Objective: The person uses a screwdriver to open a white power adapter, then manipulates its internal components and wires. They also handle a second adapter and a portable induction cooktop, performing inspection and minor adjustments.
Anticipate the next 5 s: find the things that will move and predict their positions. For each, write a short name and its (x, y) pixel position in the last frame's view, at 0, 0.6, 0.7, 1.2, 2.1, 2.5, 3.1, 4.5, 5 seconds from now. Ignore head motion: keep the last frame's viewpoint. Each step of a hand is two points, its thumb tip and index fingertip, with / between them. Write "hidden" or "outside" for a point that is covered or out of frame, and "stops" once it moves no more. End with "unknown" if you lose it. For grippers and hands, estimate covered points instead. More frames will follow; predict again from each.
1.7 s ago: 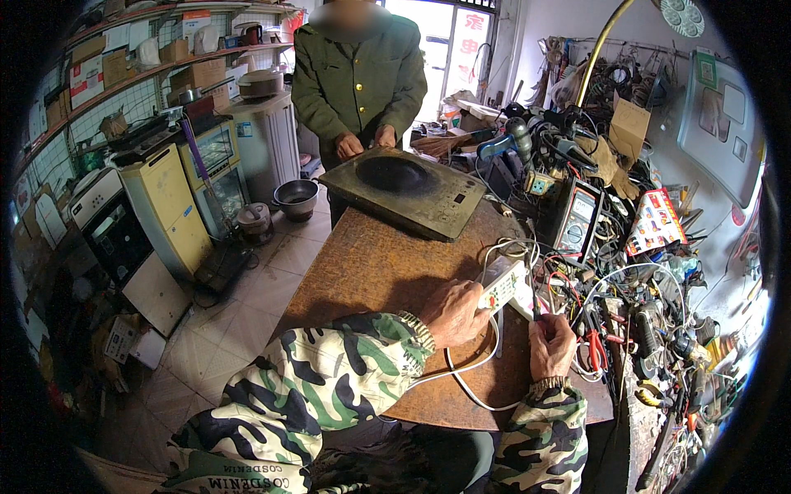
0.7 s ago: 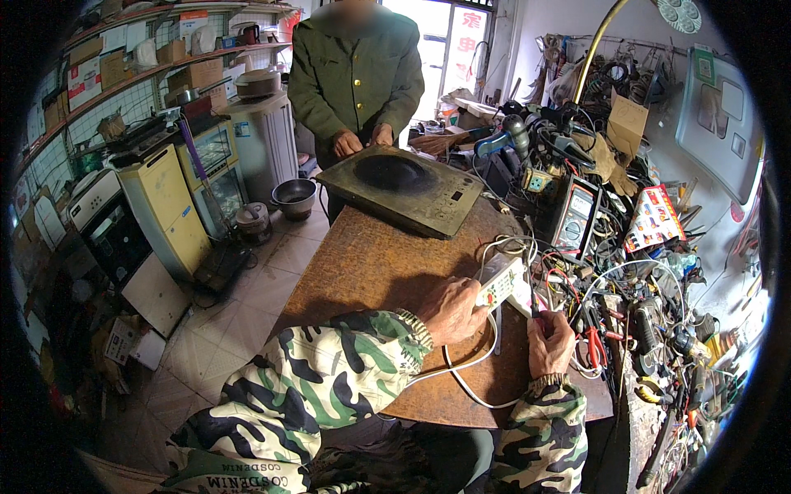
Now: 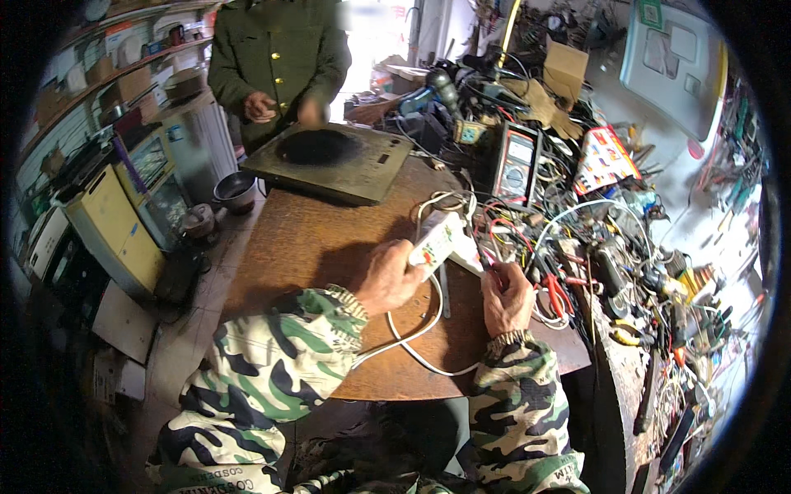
white corded controller body with circuit board: (434, 243) (416, 218) (412, 215) (366, 191) (394, 217) (399, 221) (398, 221) (380, 213) (377, 217)
red-handled screwdriver: (489, 267) (495, 262) (493, 261) (482, 273) (471, 281) (474, 296) hidden (476, 293) (474, 287)
left hand: (423, 266)/(411, 259) (394, 226)/(398, 233) (387, 220)/(395, 226) (337, 206)/(354, 203) (383, 252)/(402, 229) (393, 258)/(409, 228) (365, 217)/(404, 219) (345, 201)/(393, 205) (350, 206)/(394, 206)
right hand: (489, 274)/(496, 269) (493, 269)/(501, 264) (493, 270)/(500, 265) (481, 275)/(488, 268) (468, 288)/(479, 280) (468, 264)/(481, 241) (467, 269)/(478, 242) (471, 302)/(479, 287) (480, 304)/(487, 288)

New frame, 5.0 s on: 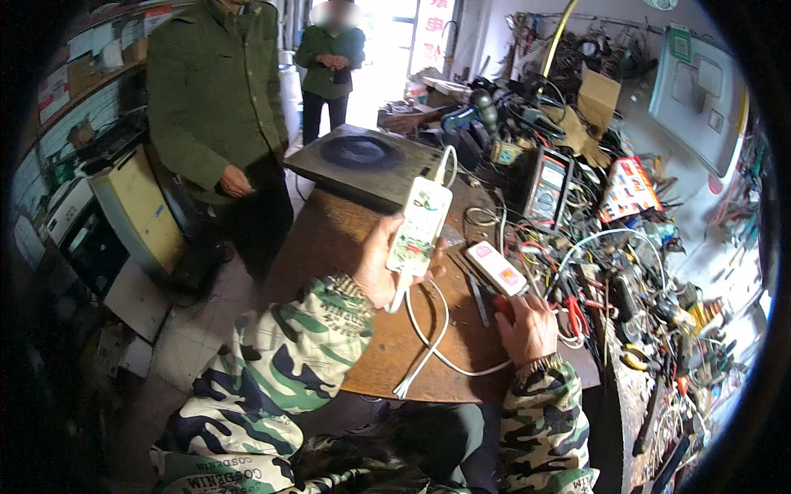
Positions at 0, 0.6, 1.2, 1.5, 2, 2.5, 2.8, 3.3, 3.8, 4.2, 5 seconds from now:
white corded controller body with circuit board: (419, 226) (421, 237) (410, 231) (410, 234) (413, 234) (416, 235) (419, 237) (422, 239) (421, 238) (419, 238) (427, 240)
red-handled screwdriver: (499, 301) (510, 294) (497, 312) (488, 316) (485, 324) stops
left hand: (396, 212)/(436, 218) (396, 211)/(440, 224) (380, 203)/(426, 219) (385, 207)/(430, 224) (386, 206)/(430, 224) (394, 209)/(431, 224) (397, 214)/(431, 227) (403, 220)/(431, 229) (402, 218)/(433, 229) (397, 213)/(431, 228) (409, 222)/(433, 230)
right hand: (503, 318)/(511, 303) (515, 303)/(523, 296) (507, 318)/(515, 306) (494, 325)/(505, 314) (489, 333)/(502, 320) (489, 333)/(502, 319) (488, 330)/(502, 317) (476, 332)/(491, 321) (478, 331)/(493, 323) (479, 333)/(497, 324) (476, 333)/(490, 324)

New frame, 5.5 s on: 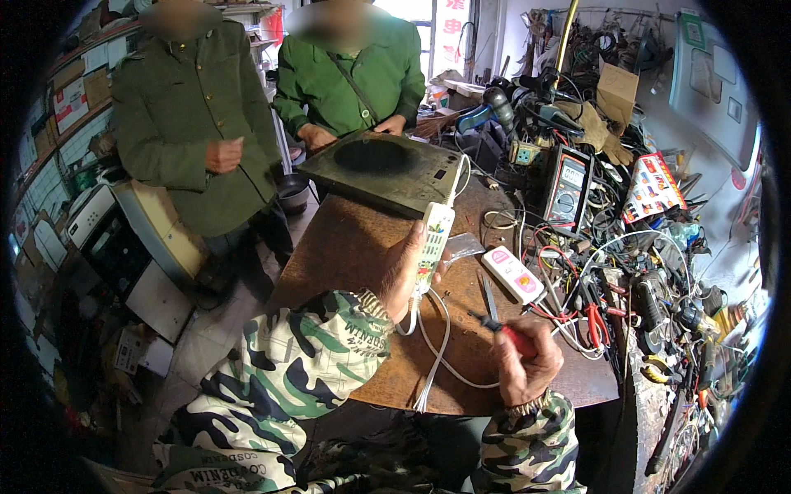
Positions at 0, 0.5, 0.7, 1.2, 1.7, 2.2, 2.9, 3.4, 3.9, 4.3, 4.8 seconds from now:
white corded controller body with circuit board: (430, 246) (426, 249) (432, 248) (421, 247) (428, 248) (425, 250) (432, 250) (431, 254) (437, 259) stops
white and pink controller cover: (513, 274) (513, 274) (513, 274) (513, 274) (506, 268) (511, 243) (486, 250) (480, 255) stops
red-handled screwdriver: (501, 329) (522, 312) (526, 313) (511, 310) (507, 319) hidden hidden hidden hidden hidden hidden
left hand: (414, 224)/(445, 234) (411, 224)/(440, 237) (408, 222)/(438, 237) (402, 218)/(437, 235) (403, 221)/(444, 232) (401, 223)/(441, 233) (405, 227)/(438, 221) (407, 230)/(439, 224) (423, 234)/(450, 233) (432, 239)/(453, 237) (435, 240)/(452, 235)
right hand: (504, 334)/(513, 326) (522, 317)/(528, 302) (520, 317)/(526, 306) (510, 317)/(519, 310) (501, 277)/(521, 267) (492, 265)/(527, 232) (476, 281)/(509, 241) (475, 270)/(486, 249) (494, 264)/(482, 250) stops

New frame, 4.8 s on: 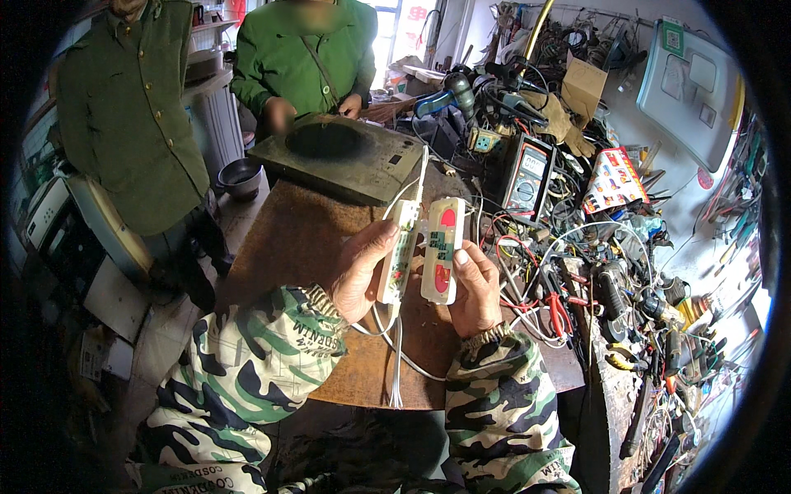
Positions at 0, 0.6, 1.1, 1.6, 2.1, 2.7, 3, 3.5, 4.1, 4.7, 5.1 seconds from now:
white corded controller body with circuit board: (398, 252) (402, 255) (408, 258) (413, 258) (414, 258) (411, 259) (411, 259) (414, 261) (413, 264) (406, 259) (406, 259)
white and pink controller cover: (442, 251) (432, 256) (422, 259) (425, 260) (427, 259) (425, 261) (426, 260) (428, 262) (426, 264) (418, 262) (416, 264)
left hand: (393, 229)/(410, 224) (401, 238)/(415, 226) (408, 241)/(417, 226) (412, 246)/(417, 228) (417, 267)/(421, 228) (416, 269)/(420, 223) (417, 267)/(421, 221) (420, 270)/(420, 224) (419, 280)/(421, 234) (417, 247)/(409, 244) (398, 232)/(400, 235)
right hand: (459, 253)/(442, 238) (427, 267)/(436, 238) (409, 275)/(432, 237) (411, 276)/(431, 238) (408, 285)/(430, 237) (407, 288)/(434, 235) (410, 286)/(435, 235) (410, 284)/(433, 233) (411, 292)/(430, 238) (404, 296)/(430, 239) (401, 292)/(436, 238)

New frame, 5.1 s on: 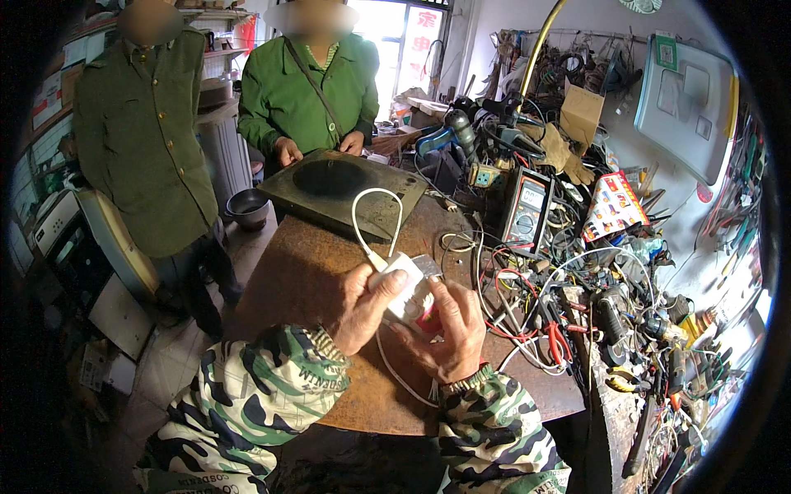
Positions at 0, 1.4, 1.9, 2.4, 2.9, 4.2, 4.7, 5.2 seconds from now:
white corded controller body with circuit board: (408, 298) (394, 276) (393, 273) (397, 261) (362, 272) (379, 308) stops
white and pink controller cover: (418, 301) (384, 288) (387, 274) (390, 263) hidden hidden hidden hidden
left hand: (401, 273)/(403, 275) (364, 270)/(368, 244) (407, 292)/(413, 275) (408, 282)/(408, 262) (382, 266)/(384, 250) (385, 312)/(390, 286) (388, 319)/(393, 289) (380, 312)/(390, 292)
right hand: (404, 328)/(436, 277) (410, 325)/(417, 311) (415, 316)/(412, 303) (412, 307)/(415, 304) (387, 326)/(398, 303) (415, 289)/(415, 282) (408, 295)/(409, 292) (427, 285)/(430, 286)

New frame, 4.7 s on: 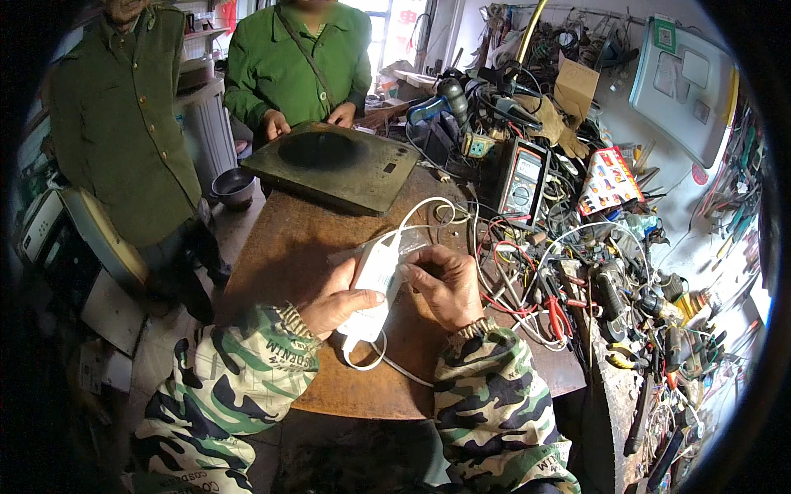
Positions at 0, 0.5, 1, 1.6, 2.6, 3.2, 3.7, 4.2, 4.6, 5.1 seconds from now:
white corded controller body with circuit board: (371, 291) (374, 287) (368, 284) (366, 284) (375, 294) (394, 294) (393, 298) (382, 296) stops
red-handled screwdriver: hidden hidden (470, 316) (455, 286) hidden hidden (470, 304) hidden hidden hidden
left hand: (384, 295)/(388, 262) (376, 287)/(385, 266) (375, 281)/(383, 264) (374, 281)/(383, 265) (386, 292)/(393, 261) (400, 299)/(407, 267) (394, 301)/(398, 271) (385, 299)/(401, 269) (388, 301)/(398, 271) (389, 305)/(402, 273)
right hand: (405, 269)/(406, 265) (425, 257)/(428, 258) (474, 324)/(487, 313) (448, 308)/(446, 302) (404, 261)/(404, 254) (407, 256)/(415, 254) (407, 262)/(413, 256) (402, 261)/(403, 253) (403, 261)/(408, 254) (404, 260)/(406, 261)

